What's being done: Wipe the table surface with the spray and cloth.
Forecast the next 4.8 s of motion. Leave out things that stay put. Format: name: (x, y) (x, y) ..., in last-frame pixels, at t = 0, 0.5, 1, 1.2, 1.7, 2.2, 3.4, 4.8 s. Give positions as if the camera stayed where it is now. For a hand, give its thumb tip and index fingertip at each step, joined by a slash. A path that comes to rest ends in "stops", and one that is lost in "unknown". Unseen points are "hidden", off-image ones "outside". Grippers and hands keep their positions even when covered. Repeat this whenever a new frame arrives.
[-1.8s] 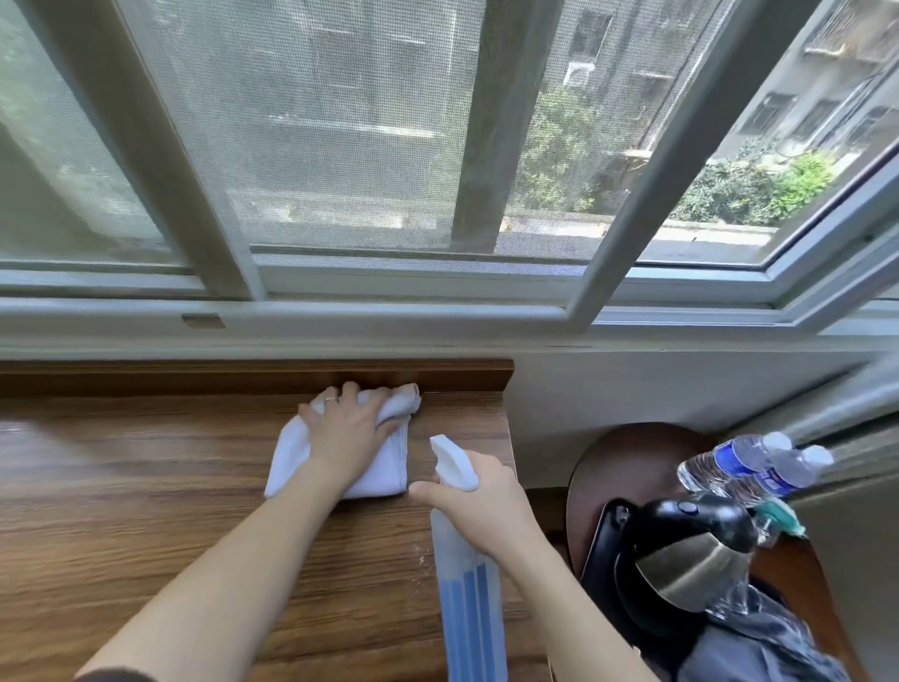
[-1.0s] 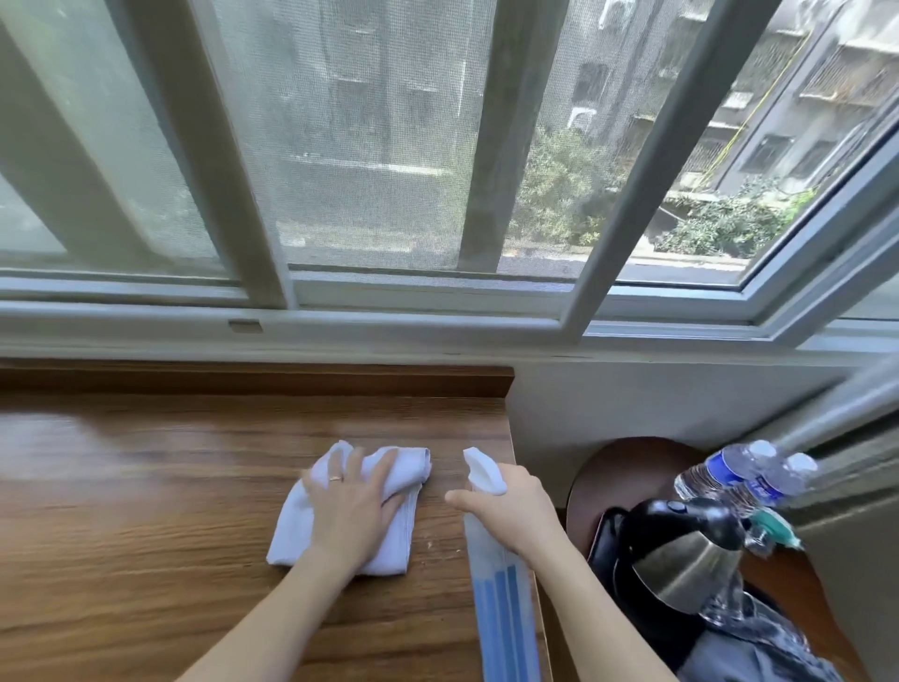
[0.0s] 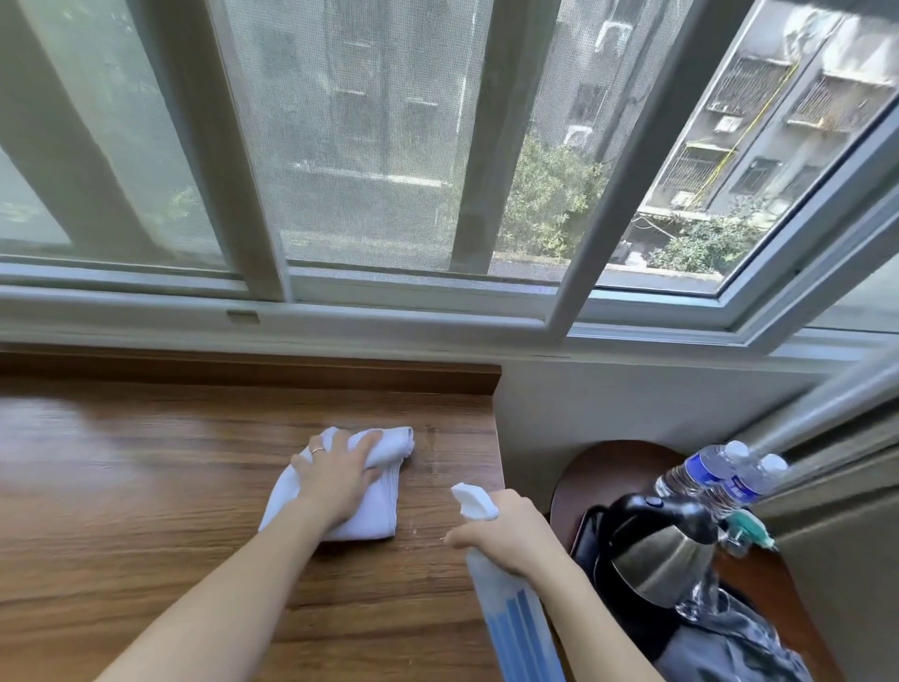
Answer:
white folded cloth: (346, 487) (363, 452) (385, 462) (385, 476) (390, 448) (386, 479) (389, 481) (370, 599)
spray bottle with blue liquid: (507, 600) (495, 557) (495, 526) (494, 522) (495, 515) (496, 514) (506, 538) (523, 614)
left hand: (377, 461)/(374, 430) (394, 430)/(395, 404) (421, 443)/(417, 412) (426, 472)/(417, 438) (435, 435)/(421, 405) (432, 467)/(411, 443) (425, 478)/(408, 447) (431, 569)/(407, 548)
right hand: (442, 537)/(482, 532) (445, 489)/(488, 488) (450, 458)/(481, 462) (450, 453)/(469, 458) (451, 446)/(480, 453) (453, 445)/(475, 449) (459, 467)/(485, 475) (468, 531)/(496, 532)

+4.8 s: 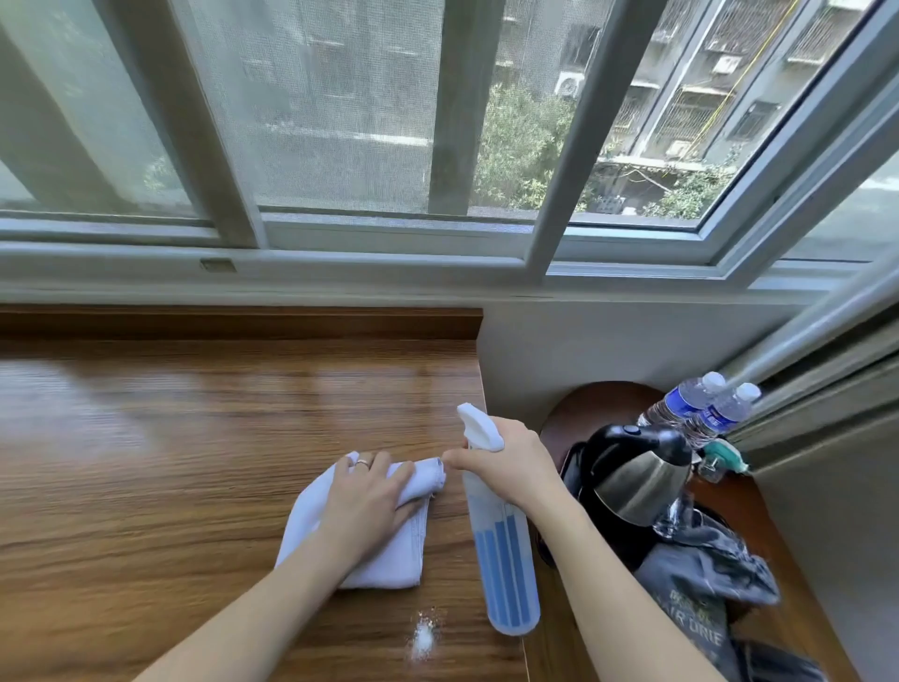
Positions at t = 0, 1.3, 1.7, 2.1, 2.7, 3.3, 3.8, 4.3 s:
white folded cloth: (361, 525) (361, 519) (368, 512) (354, 548) (342, 584) (340, 587) (338, 592) (385, 584)
spray bottle with blue liquid: (500, 523) (514, 565) (536, 603) (527, 658) outside outside outside outside
left hand: (418, 495)/(395, 479) (404, 519)/(393, 483) (421, 481)/(408, 446) (414, 517)/(404, 478) (400, 554)/(389, 511) (399, 552)/(391, 512) (402, 555)/(394, 512) (444, 546)/(424, 511)
right hand: (447, 453)/(476, 455) (453, 493)/(483, 496) (470, 530)/(503, 521) (457, 582)/(490, 569) outside outside outside outside/(516, 674)

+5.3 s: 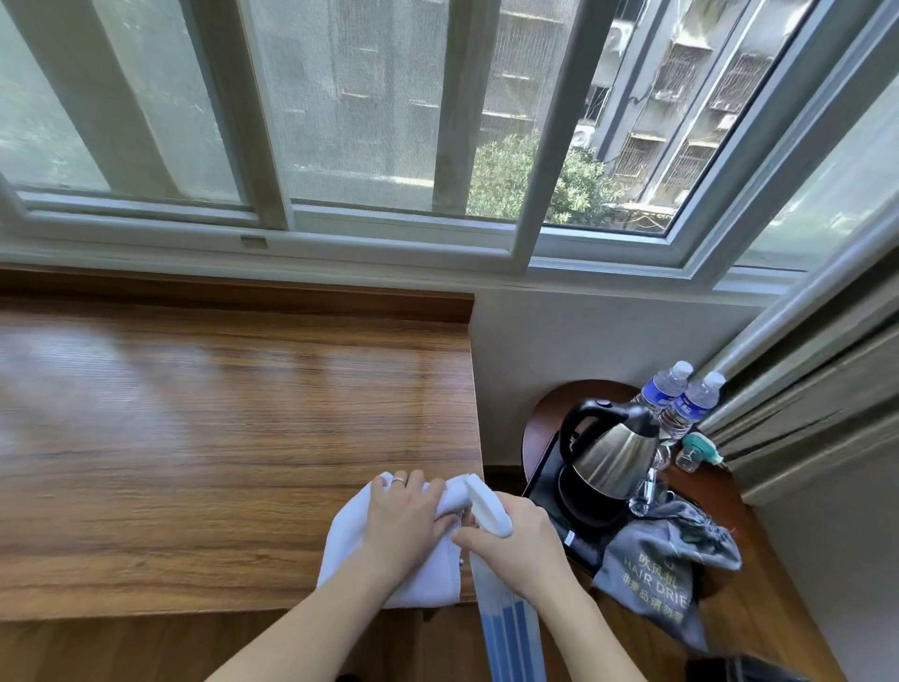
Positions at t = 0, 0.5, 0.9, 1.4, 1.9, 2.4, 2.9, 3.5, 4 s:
white folded cloth: (396, 546) (384, 619) (402, 559) (404, 611) (416, 554) (433, 597) (414, 496) (411, 515) (393, 462)
spray bottle with blue liquid: (504, 602) (502, 596) (508, 592) (520, 590) (546, 583) (564, 571) (553, 539) (527, 487) (545, 472)
left hand: (444, 532)/(423, 512) (450, 605)/(430, 574) (457, 525)/(431, 521) (467, 613)/(447, 579) (465, 540)/(442, 517) (491, 558)/(462, 550) (456, 458)/(428, 459) (464, 504)/(445, 488) (431, 406)/(403, 422)
right hand: (455, 532)/(472, 534) (452, 527)/(480, 528) (459, 523)/(481, 526) (473, 518)/(499, 520) (492, 511)/(521, 518) (506, 509)/(532, 509) (503, 480)/(529, 481) (482, 434)/(507, 437) (495, 431)/(521, 430)

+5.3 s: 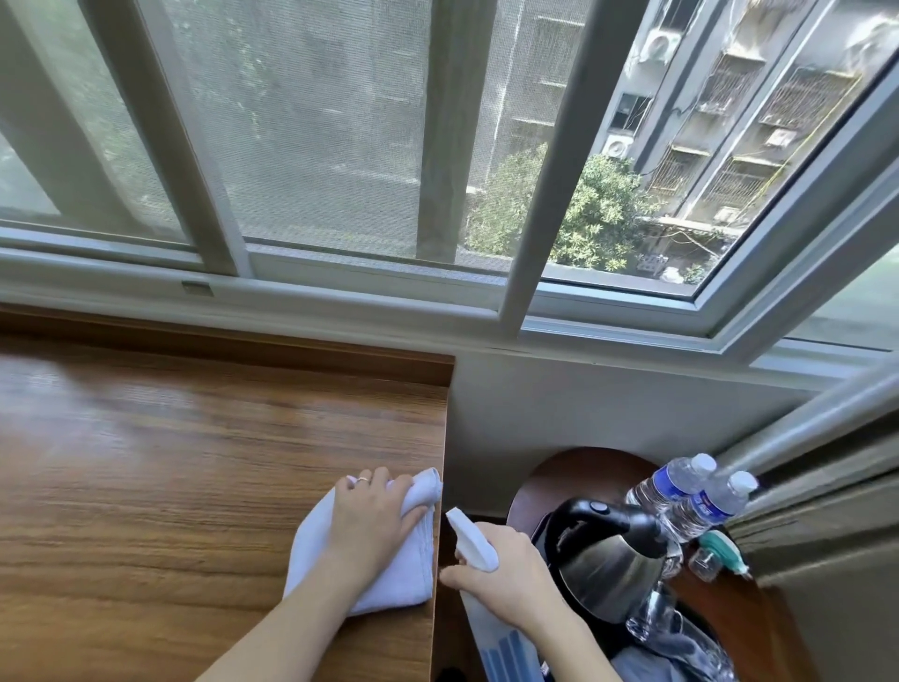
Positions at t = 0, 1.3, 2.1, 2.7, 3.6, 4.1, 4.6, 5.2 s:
white folded cloth: (368, 546) (403, 514) (392, 496) (394, 522) (399, 470) (401, 441) (394, 480) (391, 477)
spray bottle with blue liquid: (499, 630) (505, 560) (500, 533) (497, 516) (497, 492) (489, 479) (492, 482) (518, 487)
left hand: (418, 508)/(394, 499) (453, 487)/(432, 472) (447, 462)/(425, 451) (458, 485)/(440, 475) (452, 443)/(437, 421) (453, 413)/(433, 401) (448, 446)/(434, 430) (448, 445)/(436, 435)
right hand: (447, 570)/(476, 565) (466, 503)/(486, 503) (461, 486)/(482, 482) (462, 472)/(475, 471) (467, 451)/(484, 452) (457, 443)/(480, 445) (461, 446)/(475, 447) (489, 447)/(504, 451)

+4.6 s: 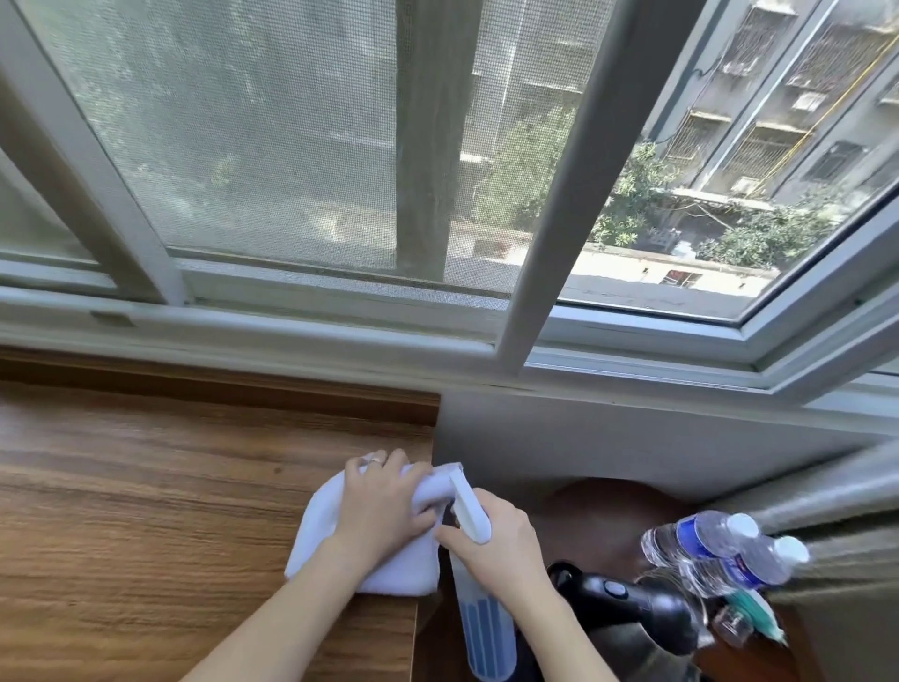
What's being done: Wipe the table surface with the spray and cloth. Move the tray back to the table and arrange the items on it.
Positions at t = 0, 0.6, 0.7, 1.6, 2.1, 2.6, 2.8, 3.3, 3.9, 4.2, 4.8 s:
white folded cloth: (371, 532) (367, 530) (362, 532) (367, 513) (367, 513) (367, 513) (367, 513) (367, 513) (367, 513) (367, 513) (384, 533)
spray bottle with blue liquid: (480, 579) (516, 591) (527, 587) (630, 520) (679, 482) (657, 484) (657, 483) (657, 486) (643, 504) stops
left hand: (431, 509)/(416, 485) (430, 512)/(417, 493) (431, 515)/(418, 495) (601, 545)/(622, 476) (665, 506)/(671, 469) (650, 510)/(644, 474) (647, 509)/(644, 476) (646, 524)/(634, 465) (507, 464)/(500, 419) (389, 470)/(384, 427) (358, 488)/(355, 481)
right hand: (443, 525)/(462, 524) (477, 534)/(498, 529) (483, 532)/(505, 523) (594, 479)/(609, 453) (660, 488)/(674, 458) (642, 505)/(658, 472) (644, 506)/(657, 473) (650, 508)/(665, 475) (530, 473)/(545, 427) (434, 491)/(459, 445) (416, 495)/(431, 486)

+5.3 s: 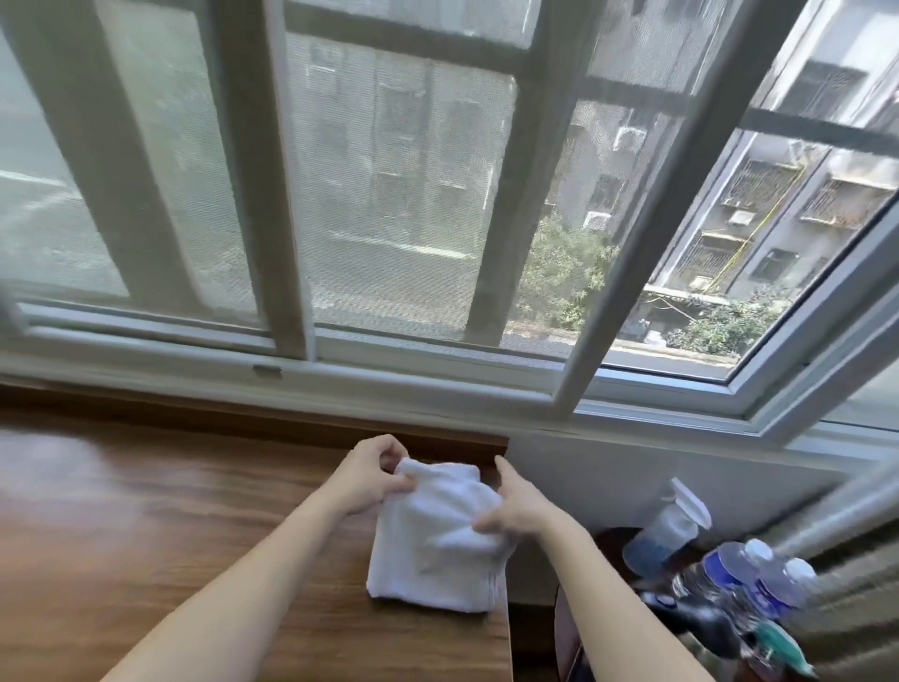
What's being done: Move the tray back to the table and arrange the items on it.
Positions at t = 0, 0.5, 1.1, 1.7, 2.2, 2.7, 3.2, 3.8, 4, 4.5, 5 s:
white folded cloth: (438, 536) (392, 493) (270, 495) (108, 520) (103, 513) (153, 499) (177, 501) stops
left hand: (408, 489)/(400, 472) (386, 458)/(403, 444) (187, 460)/(186, 432) outside (7, 456)/(5, 424) (87, 426)/(85, 400) (121, 427)/(104, 416) (116, 493)/(143, 430) (113, 507)/(145, 427) (102, 529)/(147, 433) (118, 523)/(147, 429)
right hand: (472, 527)/(496, 462) (439, 502)/(431, 432) (305, 453)/(314, 458) (109, 473)/(117, 476) (99, 462)/(106, 463) (179, 430)/(187, 430) (210, 435)/(226, 432) (133, 482)/(190, 437) (128, 480)/(198, 434) (106, 498)/(185, 444) (116, 494)/(193, 441)

